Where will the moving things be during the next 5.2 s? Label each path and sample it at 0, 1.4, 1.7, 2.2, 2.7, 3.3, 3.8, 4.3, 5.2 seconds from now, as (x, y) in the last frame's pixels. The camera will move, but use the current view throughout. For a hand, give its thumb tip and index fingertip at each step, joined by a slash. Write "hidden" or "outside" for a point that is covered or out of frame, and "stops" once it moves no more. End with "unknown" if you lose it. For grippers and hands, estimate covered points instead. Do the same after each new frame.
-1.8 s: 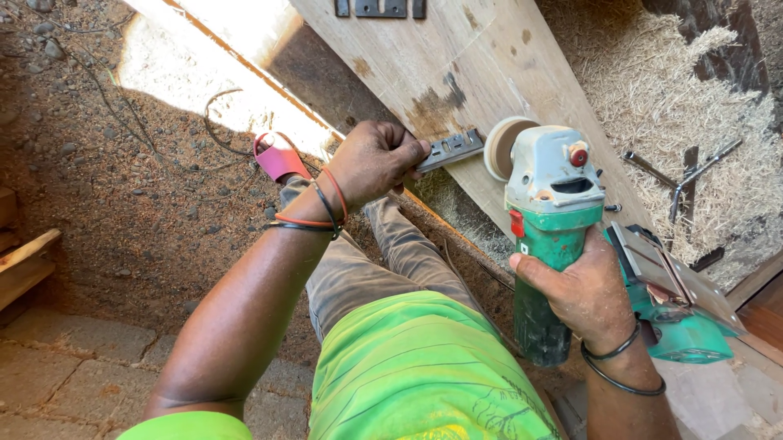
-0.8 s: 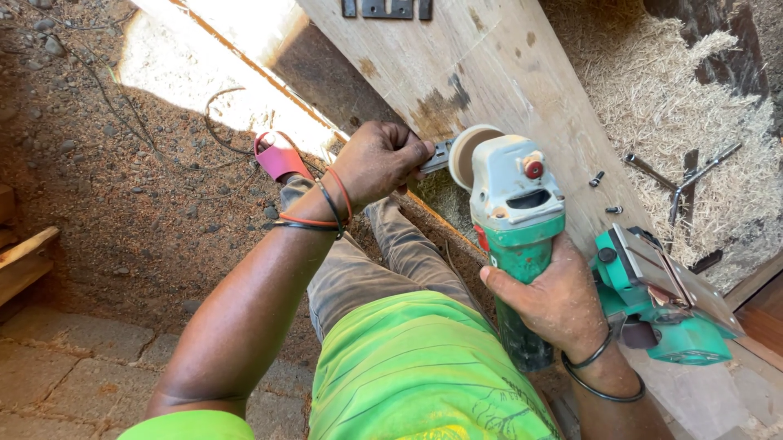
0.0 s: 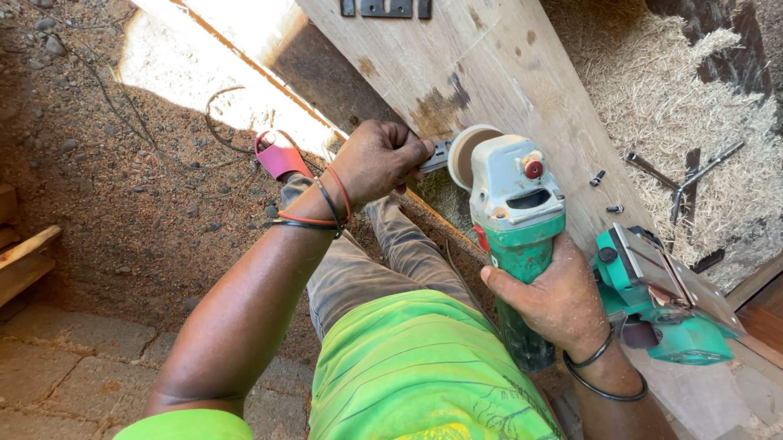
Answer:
green and white angle grinder: (519, 244) (577, 230) (585, 227) (587, 237) (587, 237) (595, 235) (589, 234) stops
slotted metal planer blade: (440, 154) (459, 156) (507, 121) hidden hidden outside (450, 218) (469, 252) (481, 236)
left hand: (432, 143)/(417, 169) (428, 155)/(429, 172) (471, 123)/(474, 143) outside outside outside (434, 220)/(438, 200) (448, 253)/(456, 243) (463, 235)/(473, 196)
right hand: (487, 272)/(522, 208) (541, 250)/(560, 206) (551, 247)/(570, 205) (555, 254)/(569, 216) (556, 257)/(574, 213) (561, 254)/(575, 217) (555, 255)/(569, 218) stops

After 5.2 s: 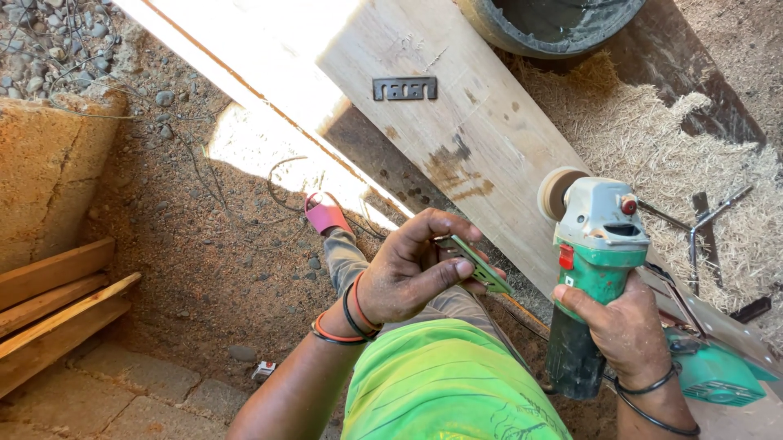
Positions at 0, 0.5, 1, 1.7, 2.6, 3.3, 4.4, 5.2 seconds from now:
green and white angle grinder: (593, 274) (595, 273) (594, 275) (598, 274) (582, 267) (562, 264) (553, 258) (535, 265)
slotted metal planer blade: (478, 265) (495, 265) (488, 248) (481, 247) (462, 202) (468, 196) (464, 200) (460, 204)
left hand: (463, 264)/(471, 232) (465, 273)/(459, 278) (470, 260)/(462, 250) (467, 255)/(470, 231) (438, 216)/(436, 211) (449, 210)/(441, 211) stops
right hand: (561, 292)/(578, 257) (562, 290)/(581, 256) (562, 292)/(580, 256) (565, 291)/(581, 256) (548, 286)/(566, 246) (526, 283)/(550, 242) (518, 277)/(545, 238) (502, 286)/(529, 240)

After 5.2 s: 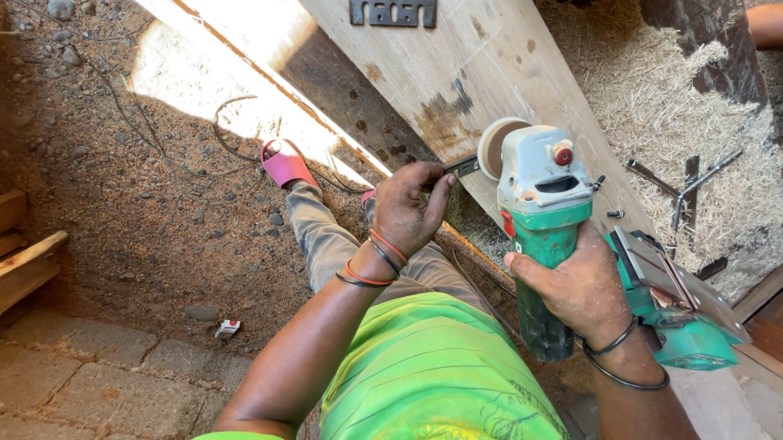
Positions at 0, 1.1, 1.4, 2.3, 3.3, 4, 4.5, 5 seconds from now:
green and white angle grinder: (546, 236) (532, 239) (542, 236) (564, 229) (520, 241) (542, 235) (556, 231) (574, 228)
slotted metal planer blade: (464, 167) (455, 169) (463, 169) (470, 165) (445, 171) (461, 169) (468, 166) (475, 163)
right hand: (510, 259)/(538, 208) (498, 263)/(531, 204) (506, 260)/(533, 209) (528, 251)/(553, 206) (489, 265)/(520, 206) (507, 258)/(535, 205) (522, 255)/(545, 207) (539, 249)/(565, 203)

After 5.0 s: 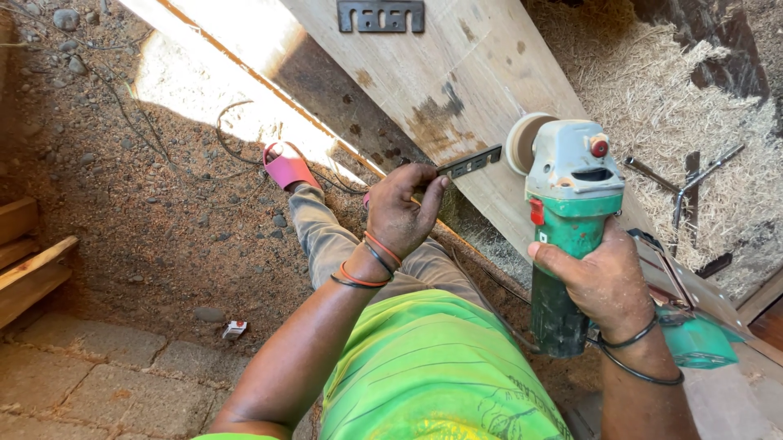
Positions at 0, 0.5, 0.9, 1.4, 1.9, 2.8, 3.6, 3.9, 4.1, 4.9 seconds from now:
green and white angle grinder: (569, 227) (560, 228) (534, 236) (519, 239) (534, 234) (571, 226) (527, 235) (514, 238) (519, 237) (548, 228)
slotted metal planer blade: (469, 164) (467, 165) (455, 169) (442, 170) (455, 169) (469, 162) (452, 169) (440, 171) (445, 170) (463, 166)
right hand: (534, 249)/(559, 202) (525, 249)/(547, 207) (501, 259)/(525, 206) (486, 264)/(514, 209) (500, 258)/(524, 206) (534, 246)/(559, 198) (494, 259)/(518, 203) (483, 264)/(512, 204) (487, 261)/(511, 205) (515, 251)/(535, 205)

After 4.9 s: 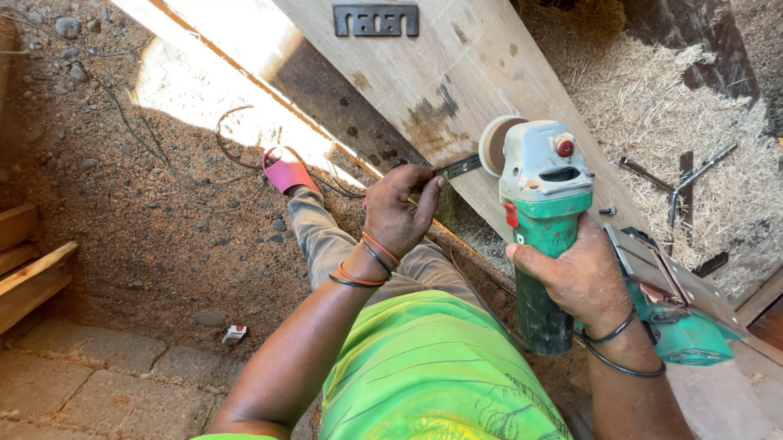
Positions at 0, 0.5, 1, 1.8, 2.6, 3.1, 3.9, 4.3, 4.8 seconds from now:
green and white angle grinder: (546, 227) (562, 225) (557, 224) (515, 237) (520, 233) (580, 231) (614, 225) (626, 219) (632, 225)
slotted metal planer blade: (460, 166) (466, 164) (464, 164) (441, 170) (446, 170) (452, 161) (453, 234) (489, 273) (497, 273)
left hand: (439, 179)/(430, 179) (440, 179)/(431, 179) (440, 179)/(432, 178) (439, 179)/(431, 177) (439, 178)/(431, 178) (425, 181)/(421, 175) (441, 221)/(442, 186) (470, 259)/(474, 223) (473, 258)/(481, 231)
right hand: (512, 250)/(532, 204) (528, 244)/(545, 202) (523, 247)/(542, 203) (484, 261)/(509, 206) (488, 257)/(510, 205) (543, 250)/(562, 206) (581, 239)/(601, 196) (592, 234)/(609, 198) (598, 238)/(617, 200)

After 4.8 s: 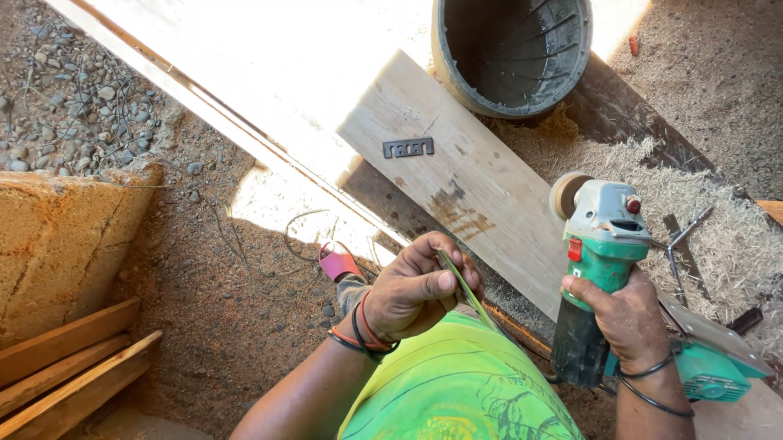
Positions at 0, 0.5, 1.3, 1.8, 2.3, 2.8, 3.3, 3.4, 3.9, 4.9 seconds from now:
green and white angle grinder: (598, 269) (602, 268) (602, 269) (611, 287) (603, 292) (574, 282) (557, 275) (558, 275) (552, 279) (543, 278)
slotted metal planer blade: (466, 290) (502, 158) (477, 179) (467, 189) (474, 241) (462, 231) (462, 226) (462, 226) (459, 225) (456, 223)
left hand: (447, 279)/(452, 260) (504, 145)/(510, 120) (489, 46)/(484, 45) (465, 194)/(468, 186) (466, 250)/(469, 239) (450, 236)/(448, 246) (451, 221)/(443, 238) stops
right hand: (571, 281)/(584, 250) (573, 279)/(583, 255) (578, 281)/(582, 253) (582, 294)/(593, 271) (574, 300)/(590, 276) (547, 299)/(561, 260) (530, 297)/(546, 253) (530, 297)/(544, 254) (526, 301)/(544, 258) (516, 301)/(536, 257)

